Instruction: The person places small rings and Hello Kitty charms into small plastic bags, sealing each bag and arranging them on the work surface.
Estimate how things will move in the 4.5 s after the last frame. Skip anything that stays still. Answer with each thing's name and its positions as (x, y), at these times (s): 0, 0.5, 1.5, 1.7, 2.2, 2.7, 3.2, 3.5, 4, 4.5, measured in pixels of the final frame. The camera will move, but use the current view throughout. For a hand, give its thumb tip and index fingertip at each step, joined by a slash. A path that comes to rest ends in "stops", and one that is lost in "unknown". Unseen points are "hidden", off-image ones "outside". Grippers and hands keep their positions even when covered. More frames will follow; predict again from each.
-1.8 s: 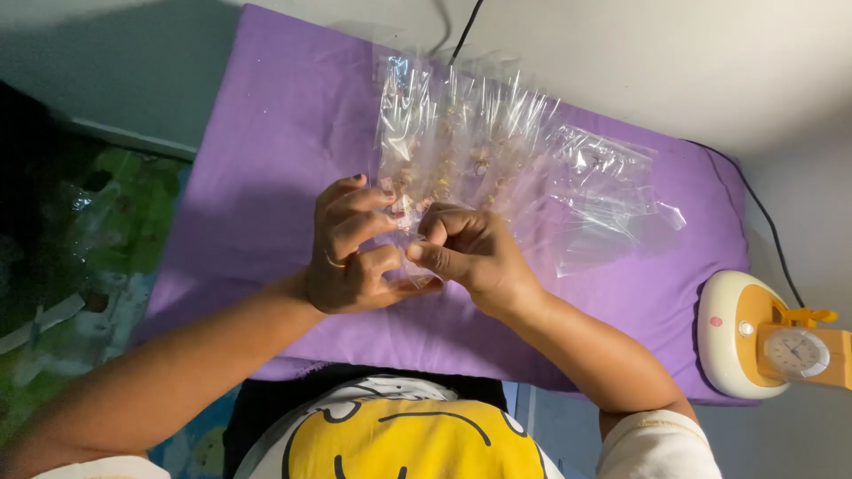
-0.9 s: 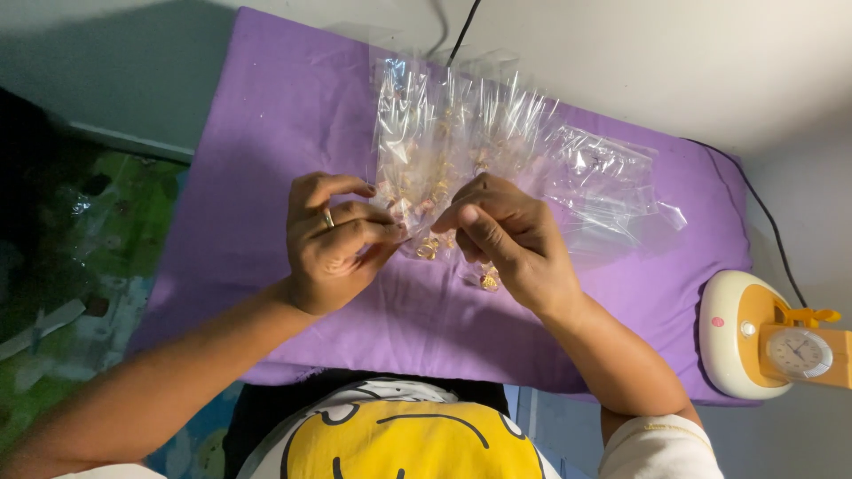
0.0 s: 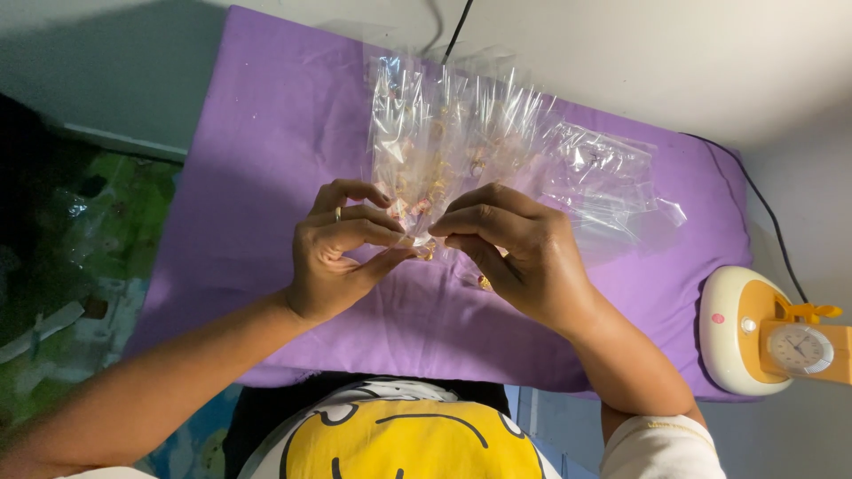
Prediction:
small clear plastic bag: (421, 239) (419, 243) (429, 238) (427, 239) (421, 239) (419, 241) (400, 218) (382, 193) (416, 300) (437, 314)
left hand: (417, 244)/(405, 245) (421, 248)/(411, 247) (421, 248)/(419, 244) (418, 244)/(418, 244) (429, 251)/(421, 252) (433, 252)/(429, 251) (422, 238)/(417, 231) (412, 241)/(406, 226) (442, 319)/(435, 310) (437, 313)/(431, 307)
right hand: (450, 226)/(436, 232) (437, 246)/(426, 237) (457, 228)/(448, 225) (451, 229)/(440, 225) (438, 242)/(421, 218) (440, 232)/(421, 211) (448, 218)/(442, 172) (515, 230)/(509, 201) (477, 286)/(481, 273) (435, 323)/(439, 314)

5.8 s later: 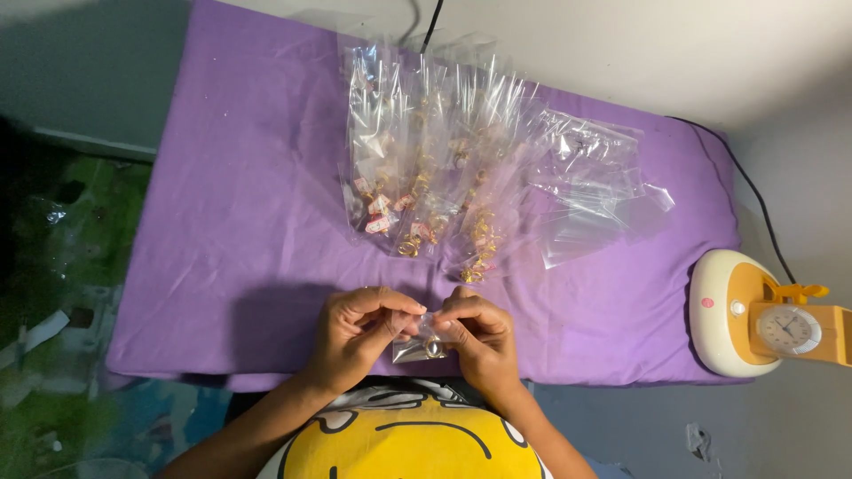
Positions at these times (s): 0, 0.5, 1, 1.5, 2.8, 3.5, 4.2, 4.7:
gold ring: (434, 347) (444, 350) (436, 343) (427, 336) (282, 98) (275, 102) (265, 108) (265, 108)
small clear plastic bag: (422, 338) (429, 342) (421, 321) (437, 320) (297, 94) (284, 95) stops
small bag with tagged ring: (379, 218) (379, 218) (379, 218) (379, 218) (379, 218) (379, 218) (377, 234) (426, 322)
left hand: (412, 316)/(421, 313) (396, 340)/(422, 330) (419, 329)/(424, 314) (418, 325)/(415, 326) (280, 84)/(278, 60) (257, 88)/(264, 74) (346, 219)/(342, 217) (397, 325)/(395, 315)
right hand: (440, 321)/(436, 322) (454, 320)/(438, 326) (427, 333)/(429, 318) (435, 325)/(433, 324) (421, 324)/(416, 318) (420, 324)/(416, 319) (419, 323)/(413, 323) (432, 323)/(426, 305)

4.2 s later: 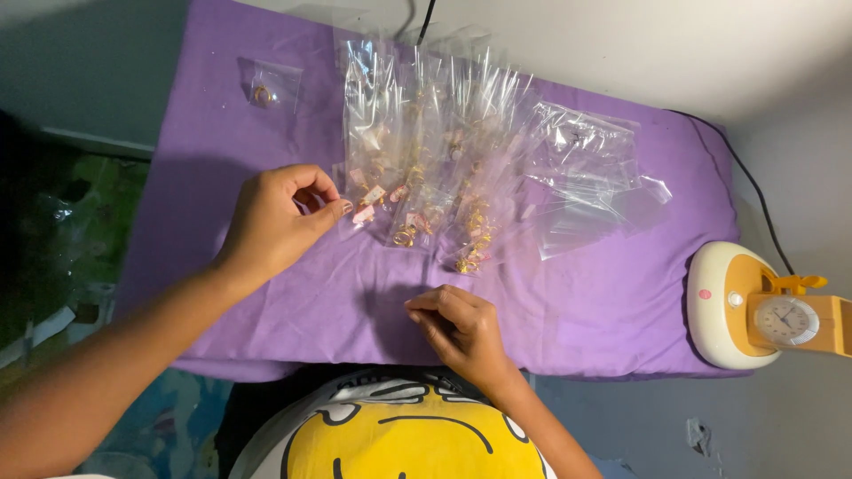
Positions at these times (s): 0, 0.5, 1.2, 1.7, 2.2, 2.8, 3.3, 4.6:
small bag with tagged ring: (365, 212) (414, 298) (415, 311) (405, 298) (407, 328) (395, 301) (272, 135) (271, 139)
left hand: (341, 207)/(336, 205) (390, 309)/(388, 299) (405, 309)/(404, 313) (414, 324)/(392, 316) (418, 346)/(369, 342) (383, 297)/(379, 298) (262, 122)/(256, 120) (339, 187)/(338, 188)
right hand: (412, 309)/(407, 309) (425, 308)/(419, 291) (432, 310)/(435, 299) (423, 323)/(427, 306) (428, 325)/(427, 320) (422, 321)/(425, 290) (406, 315)/(403, 296) (403, 310)/(399, 299)

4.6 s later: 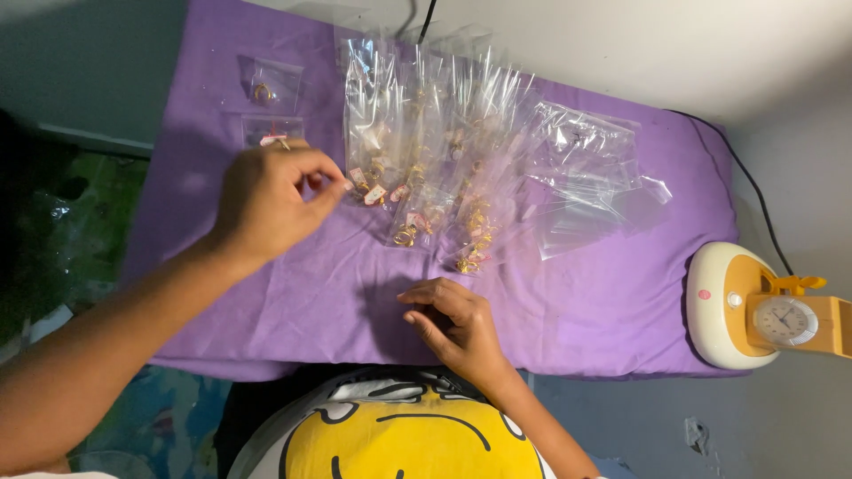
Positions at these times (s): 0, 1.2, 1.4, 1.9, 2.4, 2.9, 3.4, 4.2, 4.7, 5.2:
small bag with gold ring: (405, 234) (418, 312) (417, 314) (411, 300) (373, 282) (281, 168) (281, 170) (273, 174) stops
small bag with gold ring: hidden (407, 232) (407, 232) (407, 232) (407, 232) (407, 232) (407, 232) (408, 233) (406, 270) (416, 312)
left hand: (340, 186)/(339, 188) (407, 305)/(404, 300) (405, 303)/(403, 303) (413, 313)/(388, 313) (356, 278)/(352, 274) (260, 160)/(258, 148) (264, 166)/(242, 147) (390, 226)/(389, 220) (389, 273)/(388, 278) (402, 307)/(404, 304)
right hand: (404, 311)/(400, 299) (445, 312)/(447, 313) (441, 310)/(444, 289) (431, 312)/(436, 303) (425, 314)/(426, 297) (410, 309)/(408, 296) (409, 308)/(402, 304) (413, 310)/(405, 308) (453, 298)/(463, 274) (436, 318)/(472, 290)

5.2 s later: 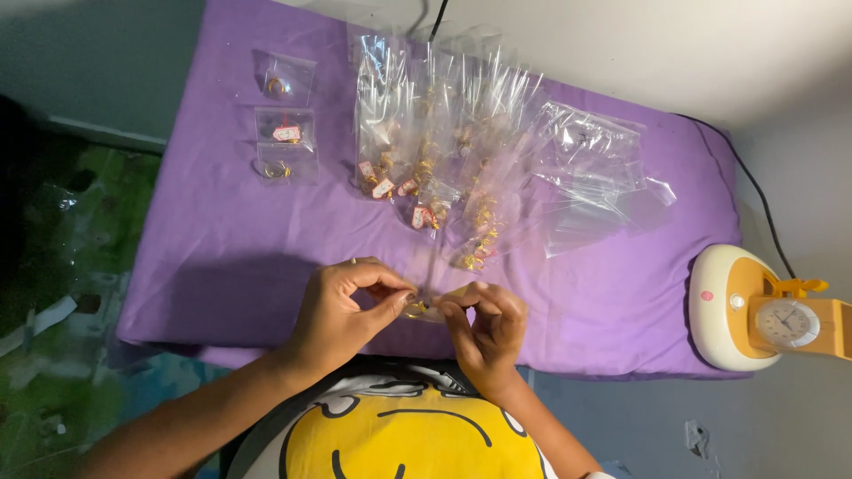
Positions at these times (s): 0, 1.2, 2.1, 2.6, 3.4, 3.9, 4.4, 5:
small bag with gold ring: (425, 301) (412, 312) (303, 195) (296, 200) stops
small bag with chunky gold ring: (471, 261) (471, 261) (471, 261) (471, 261) (469, 277) (458, 296) (458, 316) (456, 321)
small bag with pink-tagged ring: hidden hidden hidden hidden (483, 279) (464, 265) (466, 273) (466, 273)
left hand: (410, 296)/(412, 294) (407, 316)/(399, 291) (279, 191)/(251, 163) (310, 221)/(289, 218) (455, 289)/(458, 263) (443, 298)/(444, 296) (453, 302)/(446, 297) (445, 302)/(432, 307)
right hand: (443, 309)/(479, 281) (431, 312)/(432, 310) (430, 301)/(428, 289) (505, 261)/(537, 256) (489, 278)/(494, 281) (483, 295)/(488, 297) (472, 308)/(520, 290) (475, 321)/(490, 315)

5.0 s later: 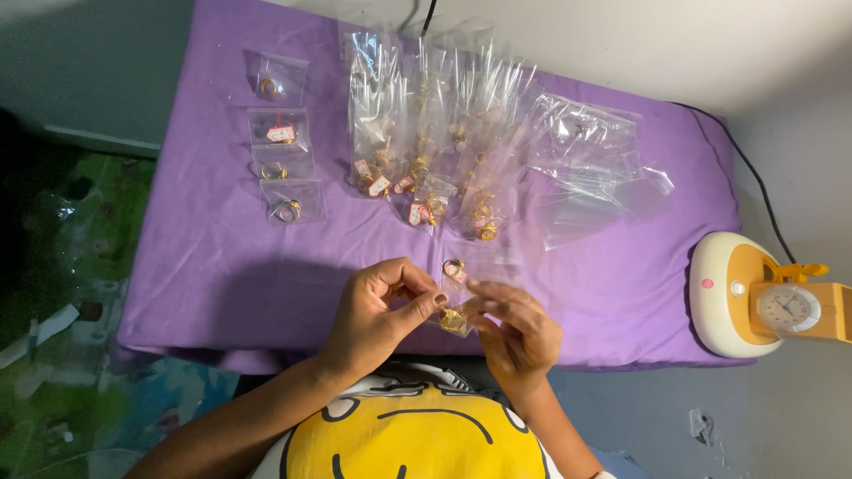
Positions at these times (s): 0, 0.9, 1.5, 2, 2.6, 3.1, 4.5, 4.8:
small bag with chunky gold ring: (457, 317) (446, 312) (441, 306) (441, 305) (301, 227) stops
small bag with pink-tagged ring: (466, 269) (466, 269) (466, 269) (466, 269) (466, 269) (468, 272) (452, 284) (438, 310)
left hand: (445, 298)/(432, 303) (437, 326)/(424, 331) (432, 313)/(411, 305) (422, 310)/(408, 311) (311, 233)/(299, 225) (293, 231)/(255, 200) (435, 301)/(434, 299) (422, 301)/(421, 297)
right hand: (476, 316)/(491, 309) (456, 319)/(459, 300) (462, 306)/(462, 305) (461, 304)/(463, 304) (466, 303)/(466, 283) (525, 267)/(523, 260) (463, 309)/(482, 263) (458, 305)/(493, 279)

